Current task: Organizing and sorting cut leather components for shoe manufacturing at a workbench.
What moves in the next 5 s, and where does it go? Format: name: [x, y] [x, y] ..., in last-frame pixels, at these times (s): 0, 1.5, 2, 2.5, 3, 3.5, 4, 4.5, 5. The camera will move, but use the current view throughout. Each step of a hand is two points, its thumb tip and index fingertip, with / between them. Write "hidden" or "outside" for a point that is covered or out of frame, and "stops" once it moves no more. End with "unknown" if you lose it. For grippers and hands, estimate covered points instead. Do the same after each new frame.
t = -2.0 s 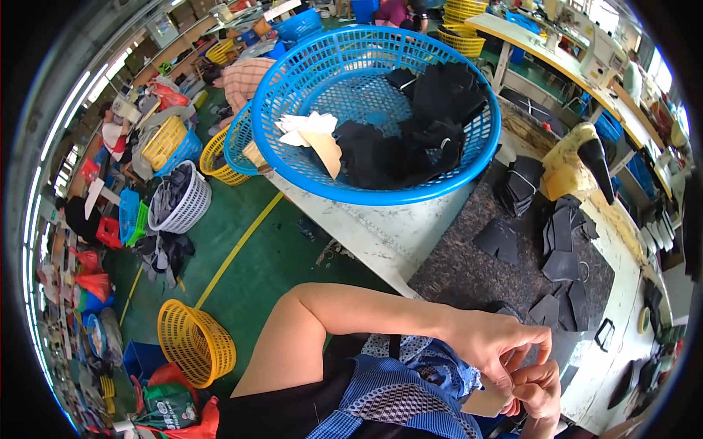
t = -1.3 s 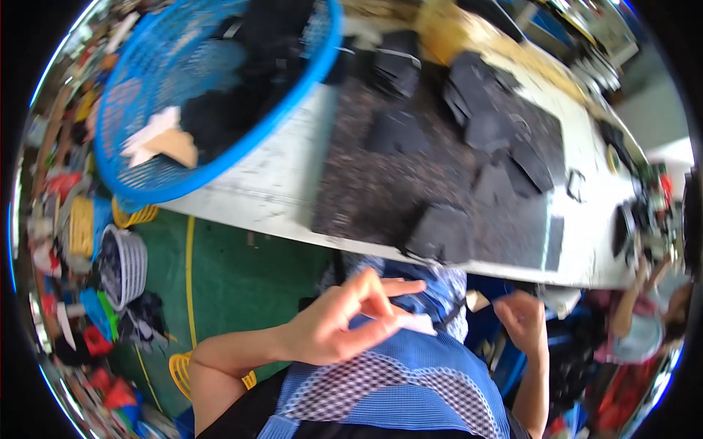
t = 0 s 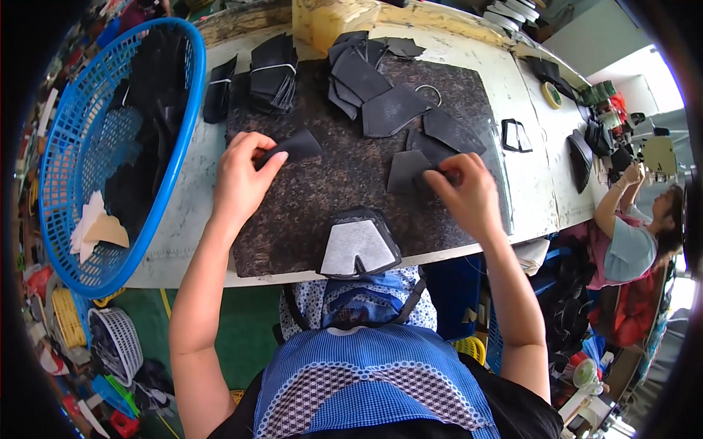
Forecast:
stack of white and tan pieces: [98, 227] [98, 227] [98, 227] [98, 227] [98, 227] [98, 227] [117, 213] [88, 230] [162, 222]
pile of angular black leather panels: [368, 82] [368, 82] [368, 82] [369, 81] [397, 107] [388, 72] stops
notched black leather piece: [410, 172] [362, 249] stops
left hand: [282, 158]/[271, 147] [350, 254]/[333, 273] [296, 204]/[283, 208] [365, 90]/[335, 54] [372, 132]/[386, 92] [265, 218]/[260, 199] [117, 230]/[100, 211] [81, 242]/[79, 248] [169, 247]/[156, 211]
right hand: [430, 176]/[448, 172] [385, 239]/[398, 247] [420, 149]/[433, 136] [406, 116]/[394, 86] [400, 118]/[411, 50] [422, 74]/[432, 52] [223, 138]/[204, 125] [121, 172]/[128, 156] [200, 62]/[192, 67]

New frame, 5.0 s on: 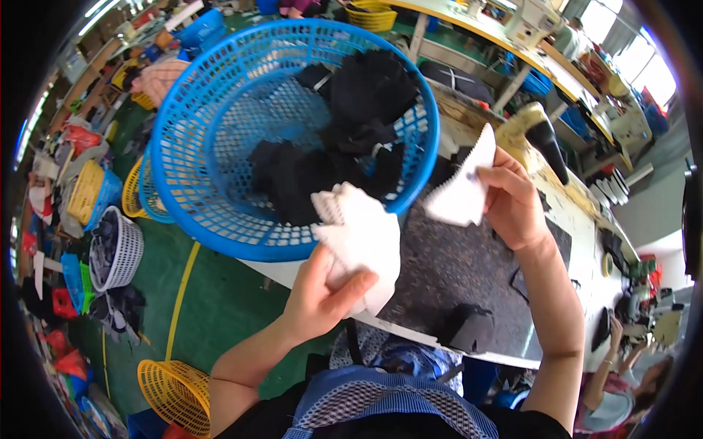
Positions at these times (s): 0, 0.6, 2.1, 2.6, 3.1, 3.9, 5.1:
stack of white and tan pieces: [360, 244] [444, 266] [539, 331] stops
stack of large black leather toe pieces: [371, 88] [371, 88] [371, 88] [371, 88] [371, 88] [360, 94] [413, 75]
tied bundle of long black leather pieces: [360, 137] [360, 137] hidden hidden [363, 141] [277, 114] [293, 98]
small tied bundle of black leather pieces: [314, 77] [314, 77] [314, 77] [314, 77] [314, 77] [314, 77] [364, 82]
thin stack of long black leather panels: hidden hidden [551, 278] [556, 260] stops
left hand: [374, 272]/[366, 233] [444, 305]/[438, 283] [505, 293]/[512, 279] [528, 290]/[540, 276] [351, 150]/[352, 119] [266, 123]/[275, 101] [374, 92]/[353, 87]
right hand: [481, 165]/[468, 158] [448, 273]/[466, 272] [541, 289]/[549, 275] [567, 282]/[571, 264] [563, 260]/[560, 256] [384, 99]/[391, 67] [424, 66]/[428, 42]

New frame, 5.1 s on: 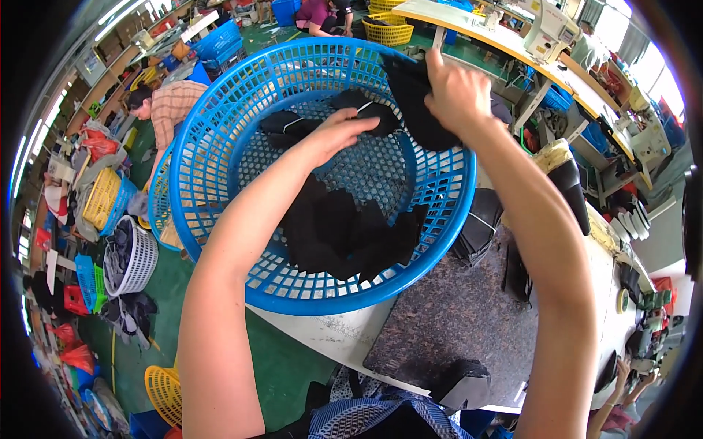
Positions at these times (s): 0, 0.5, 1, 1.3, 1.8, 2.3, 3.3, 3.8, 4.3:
blue plastic basket: [323, 176] [323, 176] [323, 176] [323, 176] [323, 176] [323, 176] [312, 170] [347, 139] [357, 156]
stack of large black leather toe pieces: [421, 104] [267, 160] [230, 326] [215, 301] [241, 298] [223, 300] [219, 280] [237, 243] [256, 266]
small tied bundle of black leather pieces: [367, 112] [359, 115] [349, 120] stops
loose bunch of jagged black leather pieces: [346, 234] [346, 234] [346, 234] [329, 222] [346, 204] [370, 166] [373, 192] stops
left hand: [377, 124]/[358, 114] [183, 154]/[201, 126] [215, 346]/[215, 328] [209, 328]/[212, 304] [236, 306]/[230, 291] [214, 316]/[207, 299] [212, 289]/[205, 274] [231, 246]/[222, 239] [214, 286]/[222, 310]
right hand: [433, 94]/[436, 65] [389, 122]/[374, 43] [374, 211]/[350, 186] [385, 216]/[365, 177] [357, 177]/[347, 152] [377, 122]/[358, 81] [438, 206]/[437, 205] [437, 204]/[438, 201] [512, 296]/[495, 285]

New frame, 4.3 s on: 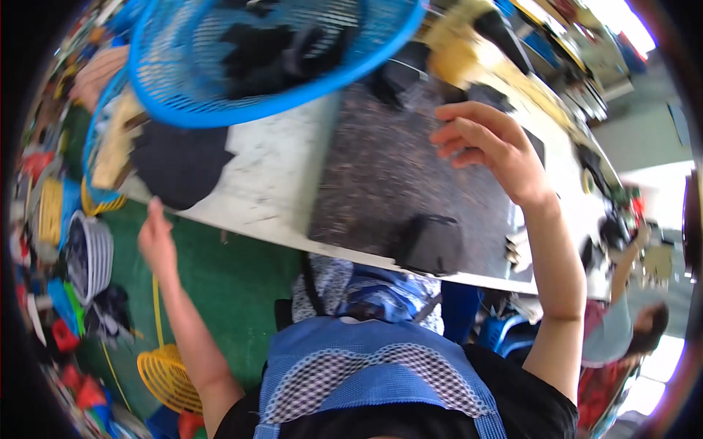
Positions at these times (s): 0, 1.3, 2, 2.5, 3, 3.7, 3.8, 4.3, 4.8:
stack of notched black leather pieces: [431, 244] [435, 251] [434, 252] [430, 254] [431, 224] [419, 230] [420, 229] [420, 232] [421, 237]
notched black leather piece: [435, 249] [433, 244] [466, 214] [470, 187] stops
white adhesive lining patch: hidden hidden [433, 247] [423, 270] hidden hidden hidden hidden hidden
left hand: [152, 203]/[166, 231] [416, 259]/[405, 216] [420, 258]/[418, 224] [410, 276]/[427, 220] [413, 256]/[425, 168] [398, 254]/[408, 201] [397, 253]/[409, 201] [398, 254]/[412, 202] [400, 254]/[419, 205]
right hand: [462, 117]/[442, 117] [460, 241]/[460, 206] [486, 211]/[486, 207] [432, 279]/[442, 233] [426, 258]/[460, 187] [423, 283]/[443, 259] [422, 284]/[440, 262] [420, 282]/[433, 260] [423, 284]/[431, 272]

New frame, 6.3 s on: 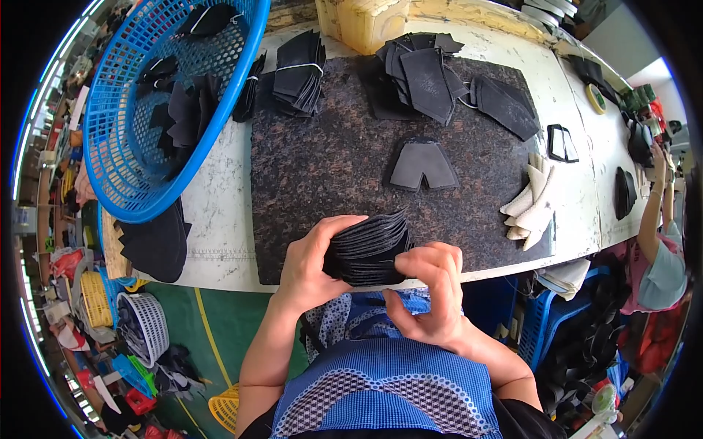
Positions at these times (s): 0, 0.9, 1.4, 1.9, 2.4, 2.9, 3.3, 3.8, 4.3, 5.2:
stack of notched black leather pieces: [369, 250] [370, 252] [370, 253] [371, 255] [373, 254] [348, 243] [328, 225] [363, 231] [447, 232] [555, 120]
black leather piece with white lining: hidden hidden hidden hidden [381, 194] [414, 173] [414, 173] [414, 173] [414, 173] [421, 212]
white rubber band: [468, 97] [468, 97] [468, 97] [468, 97] [468, 97] [468, 97] [470, 109] [457, 221] [451, 228] [568, 121]
right hand: [393, 291]/[399, 259] [392, 284]/[389, 263] [387, 286]/[383, 241] [384, 289]/[387, 236] [407, 195]/[407, 179] [458, 149]/[461, 133] [472, 128]/[478, 131] [501, 187]/[463, 201] [469, 269]/[476, 196] [439, 237]/[429, 174]

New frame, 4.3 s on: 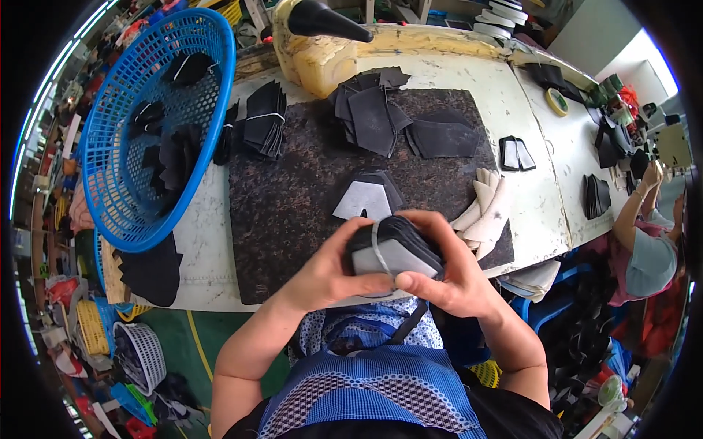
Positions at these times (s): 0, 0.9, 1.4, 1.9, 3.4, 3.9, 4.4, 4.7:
stack of notched black leather pieces: [393, 250] [508, 132] stops
tied bundle of long black leather pieces: [146, 117] [146, 117] [146, 117] [146, 117] [148, 121] [110, 151] [208, 213] [240, 253]
black leather piece with white lining: [364, 200] [371, 235] [445, 326] hidden hidden hidden hidden hidden
white rubber band: [378, 246] [511, 132] [511, 132] hidden hidden hidden hidden hidden
left hand: [391, 288]/[386, 225] [371, 256]/[368, 209] [332, 172]/[325, 149] [367, 128]/[326, 109] [153, 130]/[151, 107] [120, 141]/[136, 127] [226, 230]/[208, 209] [240, 220]/[233, 215]
right hand: [402, 279]/[410, 216] [389, 255]/[373, 202] [479, 326]/[472, 302] [456, 145]/[457, 120] unknown

